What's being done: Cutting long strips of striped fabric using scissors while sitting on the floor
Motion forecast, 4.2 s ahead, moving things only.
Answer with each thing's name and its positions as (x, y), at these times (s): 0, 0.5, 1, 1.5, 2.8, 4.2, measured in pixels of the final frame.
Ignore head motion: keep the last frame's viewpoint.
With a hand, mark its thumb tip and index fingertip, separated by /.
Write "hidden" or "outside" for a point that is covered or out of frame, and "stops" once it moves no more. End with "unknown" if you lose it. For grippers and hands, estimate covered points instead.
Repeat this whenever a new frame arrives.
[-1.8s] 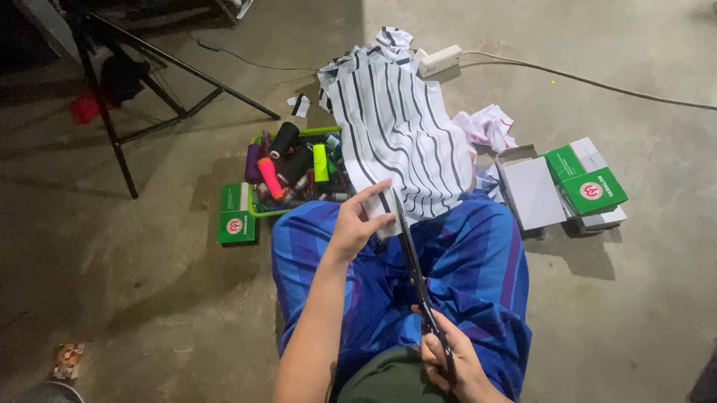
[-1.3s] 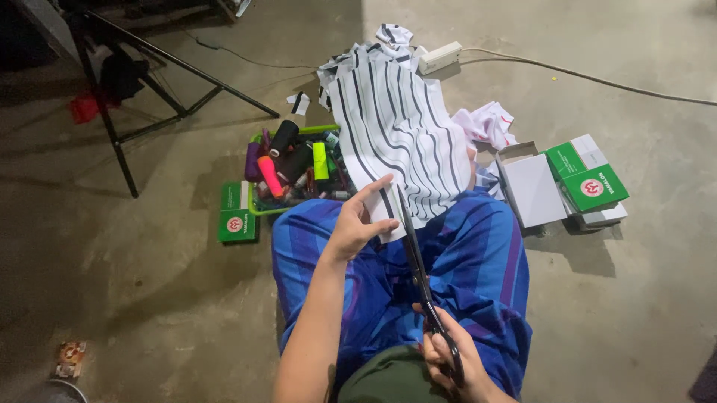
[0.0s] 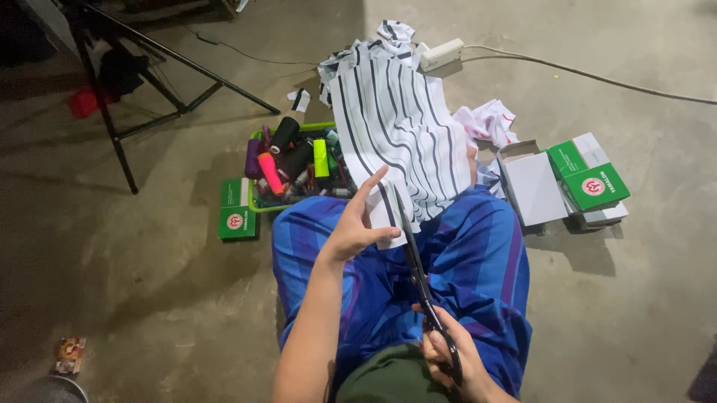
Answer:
large black-handled scissors: (421, 283) (422, 283) (423, 283) (423, 284) (426, 285) (437, 290)
left hand: (401, 231)/(387, 169) (402, 230)/(388, 170) (405, 235)/(387, 169) (404, 237)/(388, 172) (405, 231)/(392, 170) (375, 217)/(375, 206)
right hand: (432, 331)/(413, 307) (428, 332)/(416, 306) (428, 335)/(417, 307) (426, 334)/(417, 306) (431, 334)/(418, 309) (451, 327)/(448, 291)

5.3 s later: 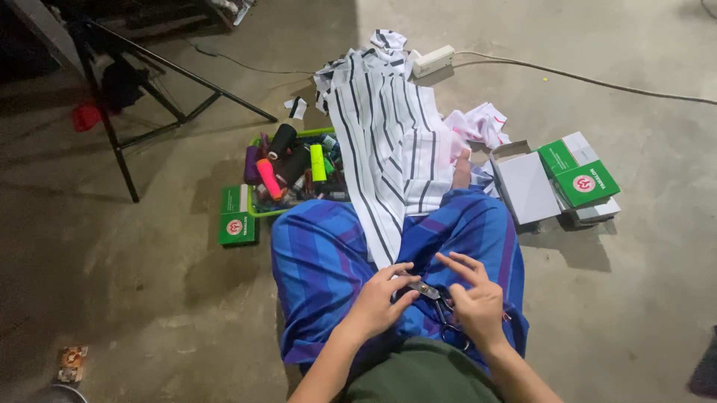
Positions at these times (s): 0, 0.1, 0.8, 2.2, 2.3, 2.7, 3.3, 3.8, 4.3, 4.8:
left hand: (417, 294)/(420, 281) (423, 300)/(424, 290) (444, 352)/(457, 289) (432, 305)/(425, 308) (432, 311)/(425, 313) (437, 330)/(448, 296) (449, 379)/(436, 378) (457, 383)/(449, 383) (455, 357)/(436, 360) (445, 349)/(434, 345)
right hand: (455, 291)/(459, 315) (449, 288)/(448, 295) (407, 303)/(408, 269) (475, 297)/(474, 274) (449, 321)/(433, 298) (465, 303)/(479, 272) (438, 357)/(405, 341) (435, 359)/(411, 342) (454, 331)/(450, 299) (433, 286)/(426, 287)

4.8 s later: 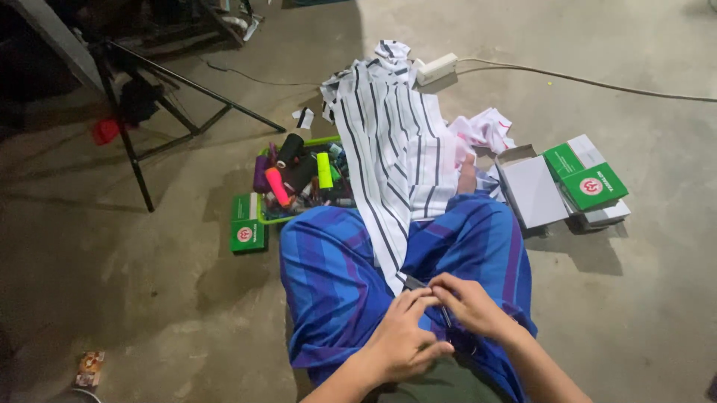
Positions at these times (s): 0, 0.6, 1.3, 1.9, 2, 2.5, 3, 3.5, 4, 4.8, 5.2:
left hand: (450, 350)/(440, 347) (438, 348)/(435, 341) (256, 254)/(261, 258) (435, 354)/(438, 341) (434, 358)/(449, 344) (421, 343)/(437, 339) (380, 287)/(389, 283) (369, 288)/(381, 266) (425, 348)/(428, 275) (349, 267)/(319, 238) (392, 255)/(373, 263)
right hand: (439, 289)/(432, 290) (421, 331)/(410, 314) (430, 318)/(426, 308) (473, 282)/(481, 255) (483, 258)/(482, 236) (461, 270)/(450, 239) (452, 285)/(443, 258) (449, 304)/(431, 288) (402, 325)/(390, 297) (460, 296)/(449, 275) (470, 326)/(466, 314)

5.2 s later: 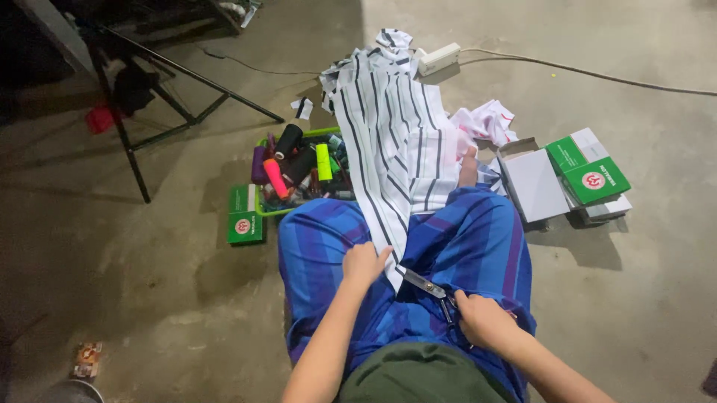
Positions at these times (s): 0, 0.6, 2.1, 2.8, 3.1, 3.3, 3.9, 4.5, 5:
large black-handled scissors: (438, 292) (435, 291) (429, 237) (434, 278) (452, 235) (452, 209) (457, 246) (427, 264) (423, 267)
white fabric with black stripes: (394, 151) (394, 151) (398, 180) (404, 184) (402, 185) (398, 163) (398, 175) (399, 158) (400, 158)
left hand: (391, 249)/(372, 256) (364, 238)/(361, 249) (403, 272)/(411, 263) (413, 295)/(413, 266) (392, 301)/(401, 296) (387, 233)/(396, 228) (380, 252)/(389, 239) (369, 199)/(374, 183) (374, 205)/(376, 183)
right hand: (468, 320)/(464, 308) (462, 323)/(467, 315) (410, 261)/(421, 239) (412, 271)/(413, 254) (429, 268)/(443, 251) (435, 231)/(452, 215) (461, 270)/(459, 256) (461, 298)/(431, 278) (459, 302)/(428, 290)

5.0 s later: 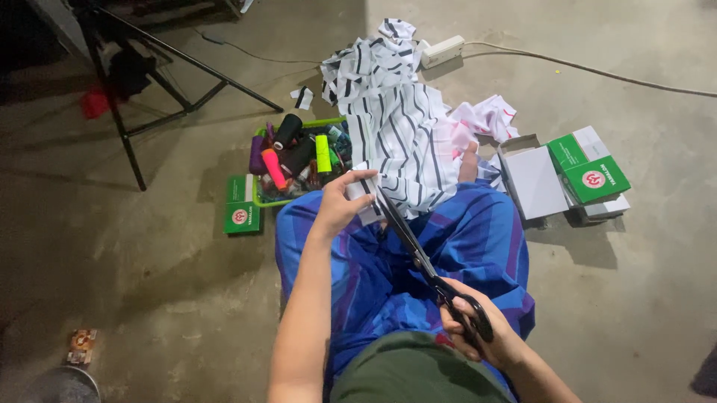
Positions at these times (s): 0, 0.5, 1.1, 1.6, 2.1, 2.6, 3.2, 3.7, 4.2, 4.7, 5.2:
left hand: (374, 198)/(376, 176) (386, 214)/(380, 167) (393, 221)/(383, 168) (386, 202)/(385, 168) (392, 213)/(381, 161) (394, 214)/(381, 161) (393, 217)/(382, 165) (384, 202)/(382, 166) (378, 192)/(377, 173) (381, 199)/(376, 163) (372, 191)/(372, 170)
right hand: (458, 298)/(426, 285) (445, 310)/(425, 281) (437, 317)/(425, 281) (431, 321)/(427, 282) stops

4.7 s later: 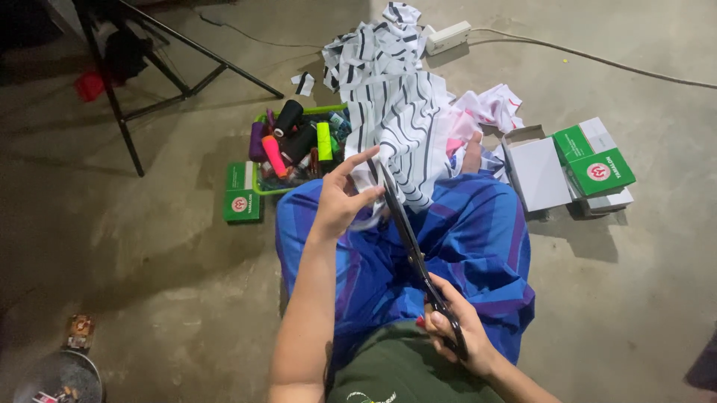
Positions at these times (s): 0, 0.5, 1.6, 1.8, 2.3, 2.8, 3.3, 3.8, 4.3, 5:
left hand: (385, 188)/(379, 151) (375, 179)/(375, 158) (380, 181)/(377, 153) (381, 186)/(373, 143) (394, 200)/(384, 154) (391, 197)/(395, 163) (394, 199)/(389, 152) (392, 193)/(392, 156) (397, 202)/(389, 150) (400, 205)/(384, 148)

